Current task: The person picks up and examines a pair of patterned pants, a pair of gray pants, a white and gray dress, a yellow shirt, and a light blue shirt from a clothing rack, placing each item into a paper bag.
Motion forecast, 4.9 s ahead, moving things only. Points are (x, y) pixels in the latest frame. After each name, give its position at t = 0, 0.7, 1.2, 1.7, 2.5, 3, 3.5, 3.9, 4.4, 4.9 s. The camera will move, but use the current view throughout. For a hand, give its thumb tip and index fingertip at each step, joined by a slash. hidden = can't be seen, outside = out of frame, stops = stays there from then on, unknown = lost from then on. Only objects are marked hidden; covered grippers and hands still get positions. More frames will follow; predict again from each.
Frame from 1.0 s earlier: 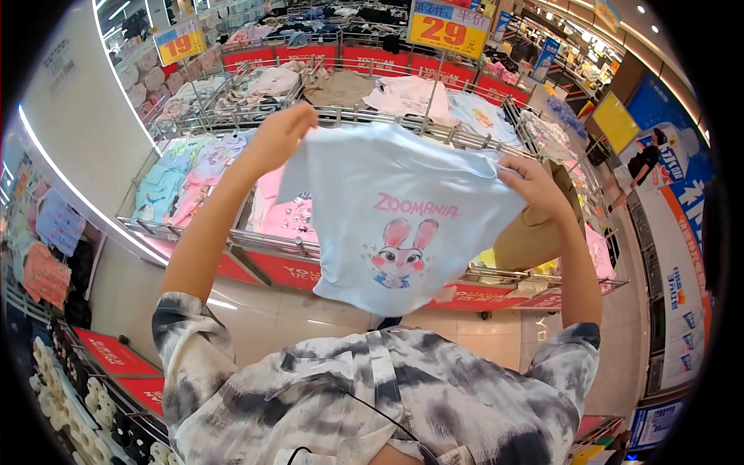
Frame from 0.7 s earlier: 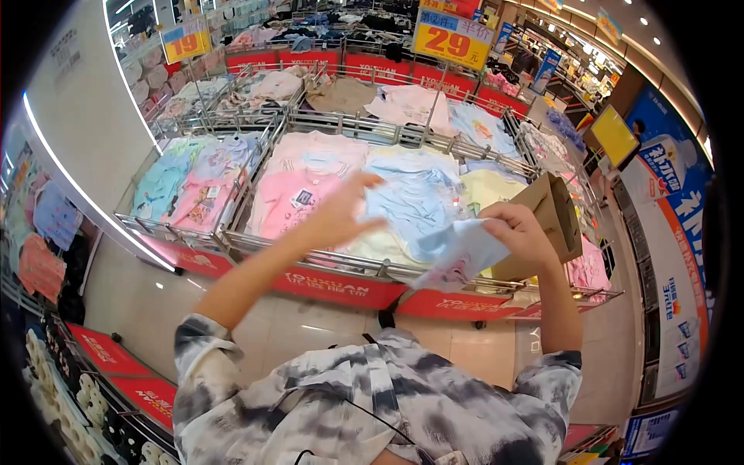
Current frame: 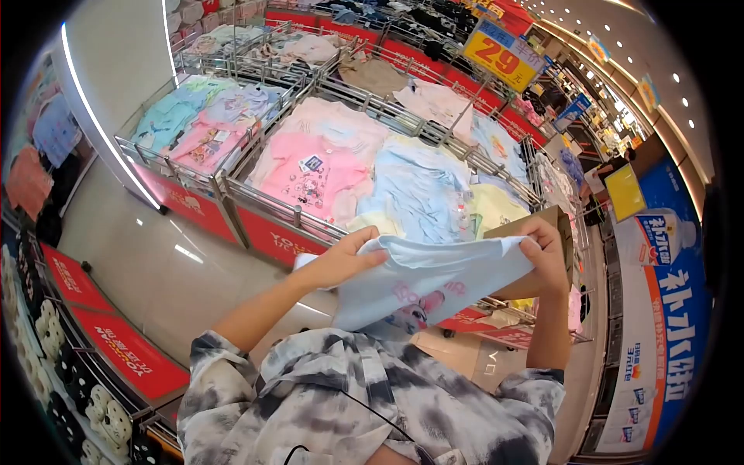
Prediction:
light blue T-shirt with rabbit print: (416, 282) (372, 293) (331, 295) (317, 277) (374, 267) (464, 201) (498, 141) (473, 153) (475, 171) (440, 174)
left hand: (386, 255)/(390, 249) (343, 272)/(342, 260) (329, 271)/(327, 264) (306, 237)/(299, 233) (340, 211)/(334, 202) (431, 129)/(424, 119) (480, 71)/(472, 64) (422, 129)/(421, 120) (435, 131)/(426, 128) (429, 147)/(429, 135)
right hand: (520, 242)/(518, 240) (443, 305)/(438, 299) (389, 313)/(387, 305) (368, 278)/(361, 276) (466, 236)/(466, 237) (547, 165)/(551, 168) (563, 119)/(566, 125) (524, 187)/(529, 193) (515, 165)/(518, 169) (456, 150)/(462, 139)

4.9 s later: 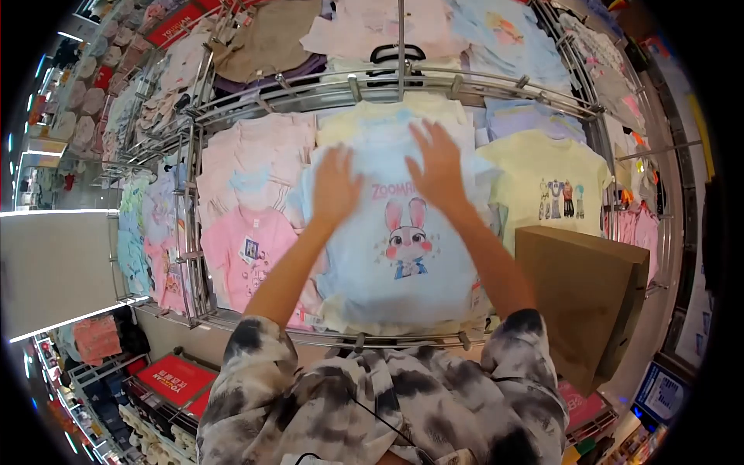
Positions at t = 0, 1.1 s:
left hand: (360, 177)/(348, 153) (374, 326)/(383, 301)
right hand: (412, 160)/(414, 130) (420, 313)/(416, 293)

